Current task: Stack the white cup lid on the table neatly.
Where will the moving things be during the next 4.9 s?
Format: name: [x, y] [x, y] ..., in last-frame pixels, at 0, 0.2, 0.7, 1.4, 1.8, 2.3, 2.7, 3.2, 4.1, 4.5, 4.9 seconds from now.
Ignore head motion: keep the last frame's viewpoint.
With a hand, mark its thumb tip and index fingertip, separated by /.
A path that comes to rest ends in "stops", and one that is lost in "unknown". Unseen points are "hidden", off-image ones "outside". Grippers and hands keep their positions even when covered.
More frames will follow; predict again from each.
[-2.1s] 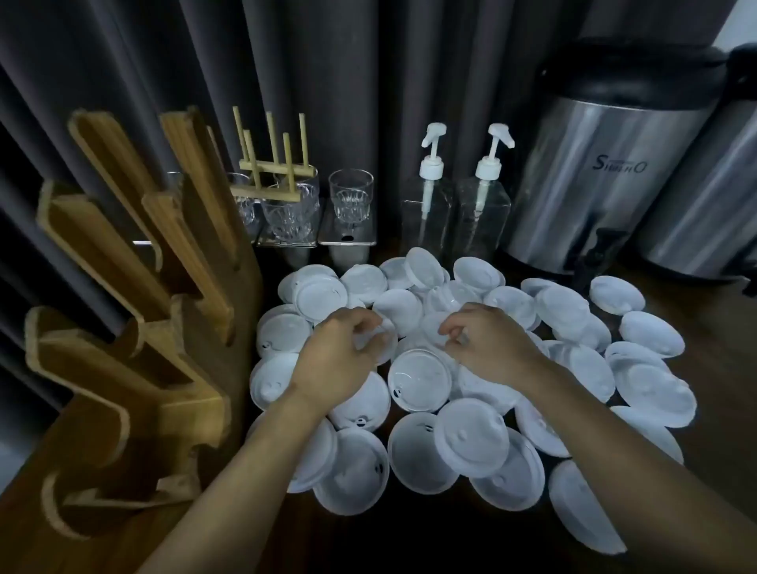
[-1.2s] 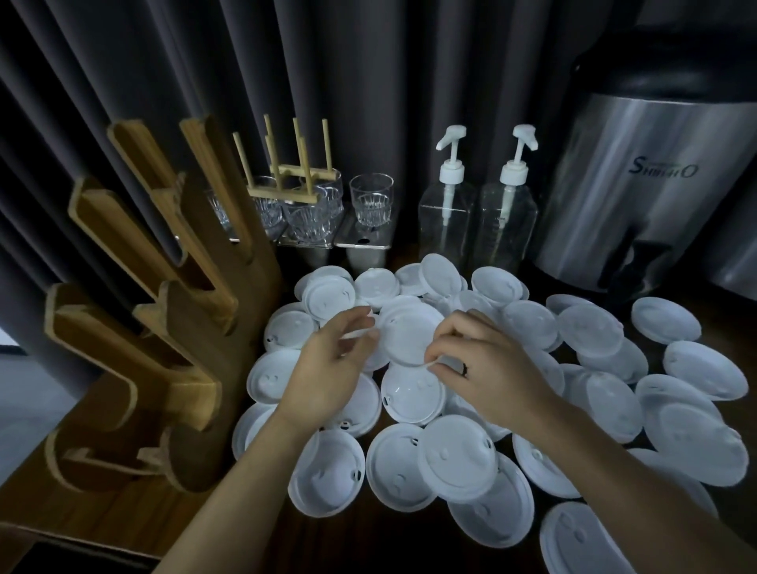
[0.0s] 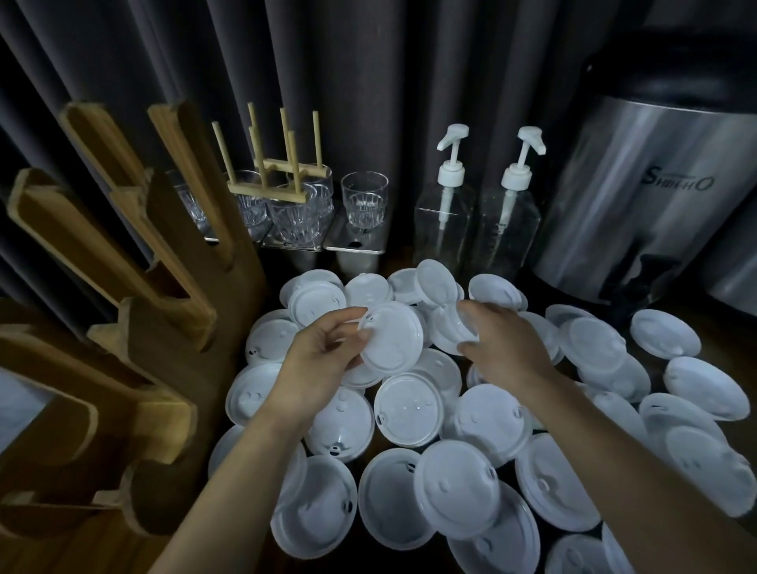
white cup lid: [390, 337] [395, 339] [383, 330] [405, 342] [410, 344] [414, 348] [388, 353] [361, 350] [384, 336] hidden hidden
white cup lid: [454, 327] [455, 328] [437, 309] [427, 351] [426, 346] [424, 349] [389, 352] [362, 348] [385, 336] hidden hidden
white cup lid: [408, 408] [408, 408] [408, 408] [408, 408] [408, 408] [408, 408] [408, 408] [408, 408] [420, 331] [396, 331] [400, 339]
left hand: [368, 332]/[368, 312] [373, 332]/[375, 313] [357, 322]/[360, 306] [404, 347]/[398, 314] [390, 358]/[393, 317] [390, 347]/[404, 315] [352, 336]/[368, 319] [327, 333]/[338, 322] [361, 342]/[369, 305] [358, 344]/[373, 310] [358, 328]/[378, 310]
right hand: [462, 343]/[464, 318] [470, 331]/[465, 310] [468, 290]/[462, 277] [416, 327]/[409, 306] [427, 311]/[420, 290] [414, 316]/[411, 310] [415, 342]/[411, 330] [408, 404]/[423, 376] [391, 362]/[416, 362] [383, 378]/[392, 367] [387, 382]/[400, 301]

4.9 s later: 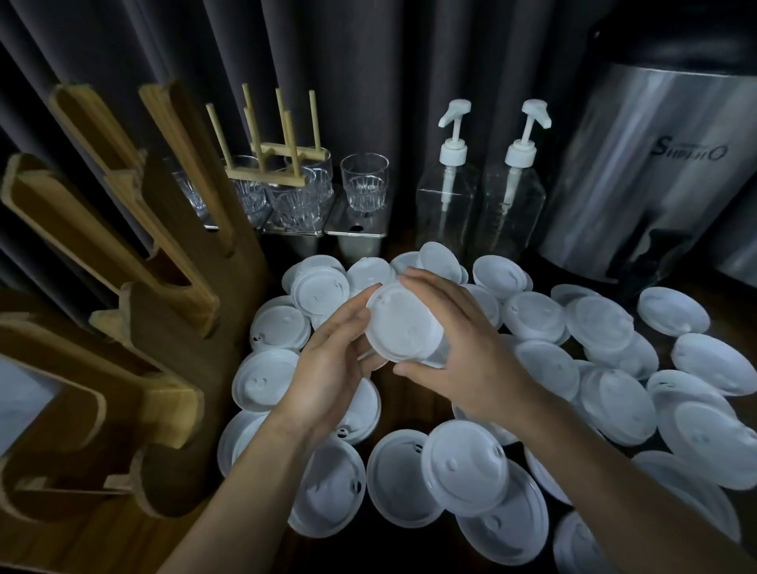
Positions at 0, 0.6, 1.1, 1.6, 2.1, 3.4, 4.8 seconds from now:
white cup lid: [405, 321] [379, 323] [373, 328] [378, 322] [390, 323] hidden hidden
white cup lid: [431, 355] [431, 355] [442, 344] [446, 292] [421, 339] [420, 335] [369, 326]
white cup lid: hidden hidden [434, 364] [434, 364] [434, 364] [434, 364] [440, 330]
left hand: [363, 311]/[382, 292] [348, 309]/[359, 294] [344, 315]/[353, 298] [346, 305]/[355, 285] [358, 301]/[370, 300] [380, 308]/[397, 308] [343, 309]/[348, 297]
right hand: [393, 364]/[404, 282] [425, 348]/[433, 276] [432, 364]/[438, 330] [466, 288]/[466, 278] [424, 316]/[430, 302] [421, 312]/[416, 287] [430, 366]/[436, 284]

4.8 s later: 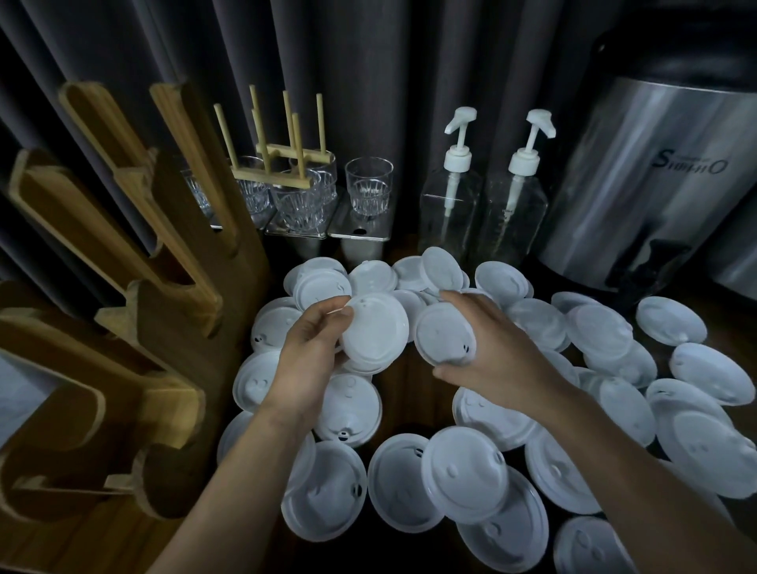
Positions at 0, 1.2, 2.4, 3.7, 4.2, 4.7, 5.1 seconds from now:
white cup lid: [446, 335] [418, 342] [358, 335] [402, 347] hidden hidden hidden
white cup lid: [465, 473] [465, 473] [465, 473] [419, 330] [415, 333] [409, 335] [405, 335]
left hand: [346, 311]/[352, 299] [401, 343]/[397, 305] [332, 314]/[339, 297] [378, 326]/[382, 303] [380, 330]/[386, 307] [378, 330]/[392, 304] [368, 327]/[382, 306]
right hand: [432, 370]/[440, 289] [432, 319]/[437, 301] [424, 387]/[418, 362] [428, 358]/[438, 346] [409, 377]/[426, 348] [413, 377]/[429, 296] [414, 382]/[425, 287]

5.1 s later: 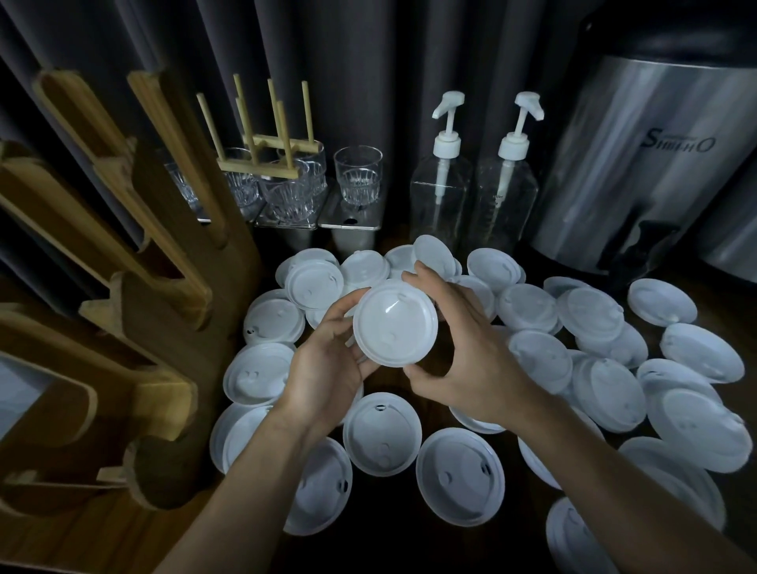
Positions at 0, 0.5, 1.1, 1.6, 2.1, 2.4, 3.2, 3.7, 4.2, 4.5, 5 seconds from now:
white cup lid: hidden hidden [393, 323] [394, 321] [412, 325] [413, 327] [384, 319] [373, 315] [389, 317] hidden hidden
white cup lid: [395, 322] [402, 326] [449, 294] [447, 341] hidden hidden [433, 349] [440, 326] [425, 308] [407, 321] [403, 330]
left hand: [359, 315]/[373, 295] [364, 310]/[379, 299] [358, 312]/[370, 297] [362, 314]/[371, 295] [380, 317]/[387, 296] [378, 312]/[389, 294] [354, 305]/[359, 284] [340, 304]/[343, 285] [365, 306]/[372, 278] [360, 301]/[379, 289] [362, 291]/[395, 289]
right hand: [406, 368]/[414, 273] [388, 375]/[408, 276] [427, 314]/[457, 258] [423, 357]/[444, 288] [398, 368]/[418, 286] [403, 374]/[413, 283] [417, 375]/[440, 312] [426, 364]/[448, 283] [404, 355]/[435, 261] [407, 374]/[415, 278] [415, 379]/[398, 281]

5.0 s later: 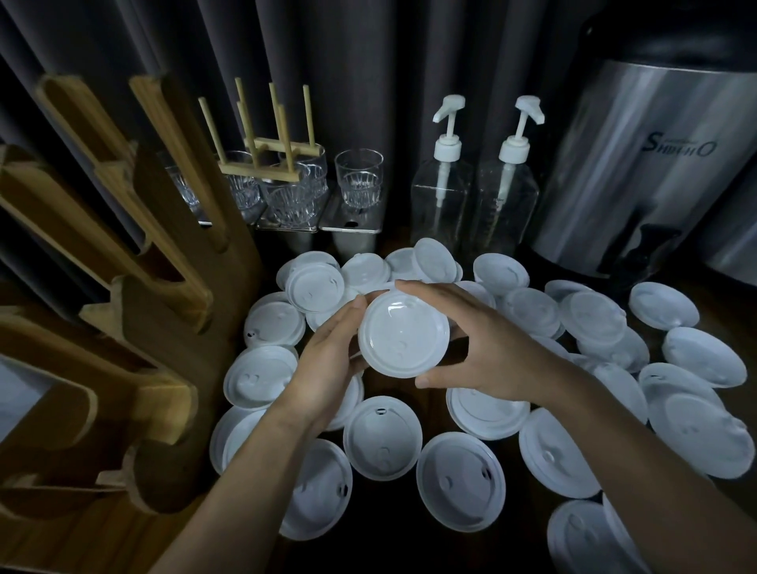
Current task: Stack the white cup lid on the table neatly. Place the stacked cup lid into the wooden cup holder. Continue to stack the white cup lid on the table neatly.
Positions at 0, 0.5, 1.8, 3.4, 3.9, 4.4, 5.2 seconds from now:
white cup lid: [403, 334] [398, 338] [61, 226] hidden [185, 328] [154, 335] [154, 335]
left hand: [363, 295]/[396, 292] [377, 328]/[390, 299] outside unknown
right hand: [415, 383]/[398, 285] [409, 397]/[390, 281] [93, 212]/[124, 194] unknown

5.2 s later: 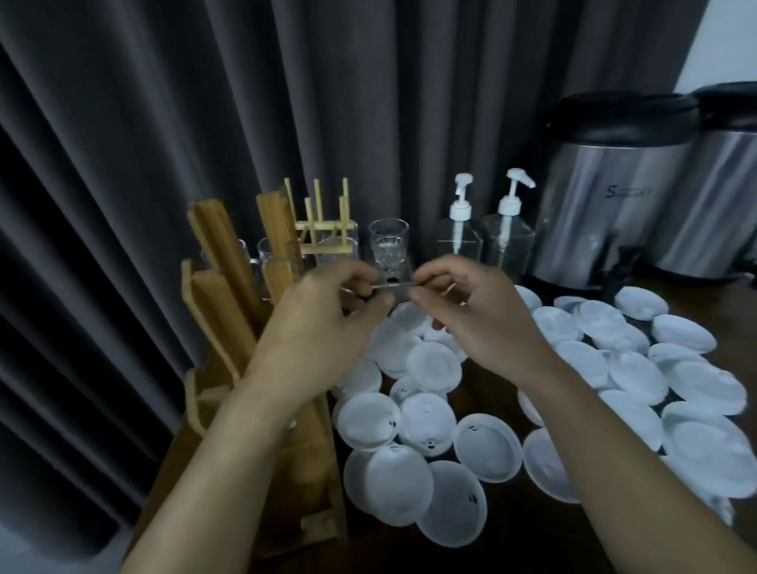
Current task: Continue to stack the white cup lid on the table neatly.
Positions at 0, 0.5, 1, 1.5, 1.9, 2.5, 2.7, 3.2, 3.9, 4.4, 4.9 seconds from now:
white cup lid: [487, 447] [487, 447] [486, 447] [474, 421] [453, 427] [444, 417] [443, 415] [479, 421] [519, 458] [528, 464] [515, 447]
white cup lid: [451, 503] [451, 503] [451, 503] [451, 503] [451, 503] [461, 483] [493, 458] [497, 441] [516, 456] [525, 462] [511, 445]
left hand: [391, 290]/[385, 280] [471, 391]/[466, 368] [455, 422]/[452, 409] [447, 416]/[439, 393] [422, 419]/[416, 398] [419, 421]/[405, 396] [424, 420]/[412, 397] [453, 427]/[455, 400] [495, 459]/[485, 430] [494, 457]/[495, 437] [478, 442]/[480, 427]
right hand: [413, 291]/[412, 286] [492, 385]/[487, 366] [481, 417]/[478, 413] [482, 391]/[478, 390] [475, 421]/[478, 417] [477, 462]/[467, 442] [508, 433]/[502, 428] [490, 405]/[480, 396] [519, 425]/[509, 417] [524, 428]/[512, 417] [586, 434]/[577, 421]

